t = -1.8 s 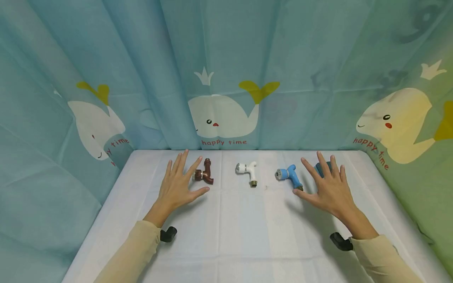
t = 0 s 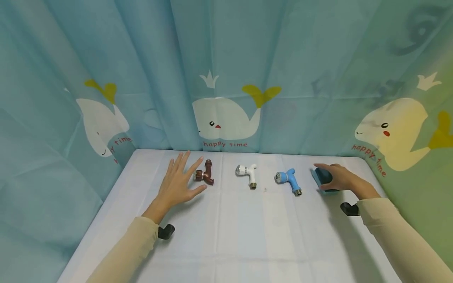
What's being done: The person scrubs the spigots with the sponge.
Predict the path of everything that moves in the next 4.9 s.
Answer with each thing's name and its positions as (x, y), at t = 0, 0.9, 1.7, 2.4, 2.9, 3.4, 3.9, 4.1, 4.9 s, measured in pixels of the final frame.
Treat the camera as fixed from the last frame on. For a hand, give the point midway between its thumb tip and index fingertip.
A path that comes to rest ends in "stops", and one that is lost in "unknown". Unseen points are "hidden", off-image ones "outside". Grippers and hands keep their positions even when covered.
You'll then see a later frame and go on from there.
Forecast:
blue spigot: (290, 178) (290, 178) (288, 168) (259, 178) (254, 180) (248, 181) stops
blue two-layer sponge: (324, 179) (332, 182) (327, 177) (276, 178) (269, 184) (264, 187) (268, 184) (266, 186) (263, 184)
left hand: (204, 173) (300, 186) (292, 167) (259, 178) (254, 182) (249, 183) stops
right hand: (318, 177) (326, 179) (323, 174) (270, 183) (265, 188) (262, 189) (261, 191) (260, 189) (258, 188)

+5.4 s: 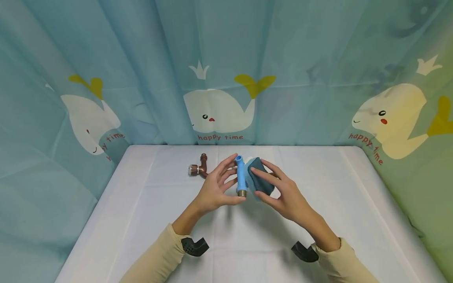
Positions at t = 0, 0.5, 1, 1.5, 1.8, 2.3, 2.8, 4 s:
blue spigot: (241, 176) (240, 173) (239, 175) (243, 179) (242, 186) (242, 192) (248, 188) (243, 180)
blue two-layer sponge: (260, 177) (256, 182) (256, 182) (262, 174) (256, 173) (253, 179) (260, 166) (256, 180)
left hand: (241, 175) (239, 174) (239, 175) (243, 179) (245, 181) (246, 183) (251, 187) (244, 180)

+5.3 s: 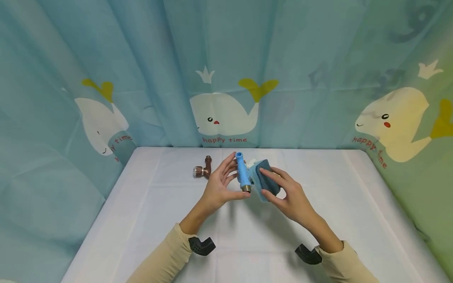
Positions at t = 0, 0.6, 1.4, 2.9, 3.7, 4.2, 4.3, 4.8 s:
blue spigot: (243, 172) (235, 178) (242, 180) (236, 165) (240, 176) (243, 186) (243, 184) (249, 194)
blue two-layer sponge: (265, 179) (275, 181) (276, 184) (253, 180) (257, 172) (254, 170) (258, 168) (262, 172)
left hand: (242, 171) (237, 172) (240, 178) (235, 168) (239, 177) (241, 179) (242, 180) (248, 195)
right hand: (261, 182) (274, 184) (273, 186) (252, 182) (250, 181) (251, 182) (252, 182) (262, 172)

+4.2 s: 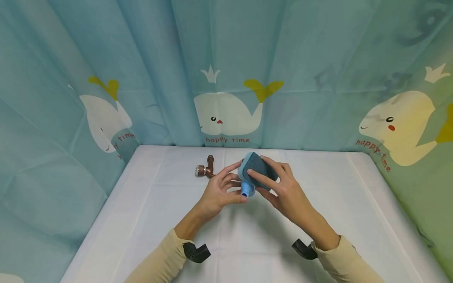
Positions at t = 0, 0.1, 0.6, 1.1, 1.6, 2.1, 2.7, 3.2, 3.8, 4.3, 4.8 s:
blue spigot: (246, 186) (246, 184) (251, 194) (250, 198) (243, 173) (243, 177) (236, 173) (236, 178) (236, 187) (237, 179) (240, 177)
blue two-layer sponge: (257, 171) (261, 168) (265, 173) (269, 178) (258, 179) (262, 182) (267, 187) (270, 190) (273, 193) (275, 192) (258, 187)
left hand: (244, 180) (245, 180) (251, 195) (251, 202) (243, 176) (242, 178) (239, 177) (240, 186) (231, 174) (232, 175) (239, 177)
right hand: (254, 183) (255, 182) (265, 173) (268, 179) (257, 182) (258, 182) (265, 186) (268, 190) (271, 192) (273, 193) (254, 190)

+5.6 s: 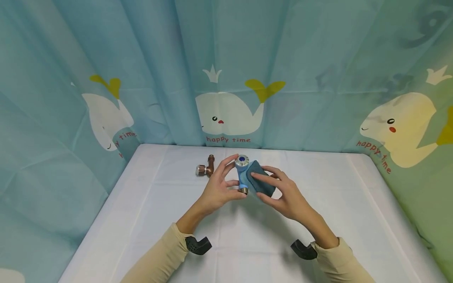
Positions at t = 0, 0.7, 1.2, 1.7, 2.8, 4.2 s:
blue spigot: (243, 174) (243, 174) (242, 178) (247, 179) (246, 188) (238, 180)
blue two-layer sponge: (260, 179) (259, 190) (269, 173) (259, 172) (266, 167) (272, 170)
left hand: (242, 176) (244, 180) (244, 181) (245, 181) (249, 193) (242, 179)
right hand: (255, 187) (252, 190) (265, 177) (260, 171) (261, 172) (269, 173)

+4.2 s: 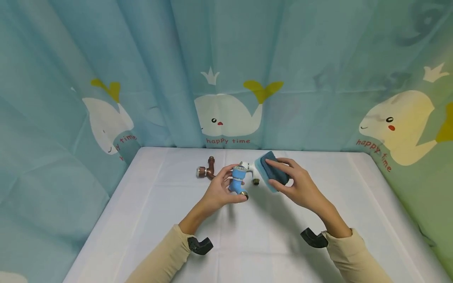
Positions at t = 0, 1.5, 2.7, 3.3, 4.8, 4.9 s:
blue spigot: (238, 181) (238, 178) (239, 171) (241, 175) (284, 168) (287, 168)
blue two-layer sponge: (272, 171) (276, 178) (257, 179) (256, 178) (335, 183) (337, 185)
left hand: (241, 180) (233, 179) (233, 172) (236, 175) (290, 168) (292, 169)
right hand: (269, 173) (273, 180) (254, 181) (253, 181) (333, 180) (335, 181)

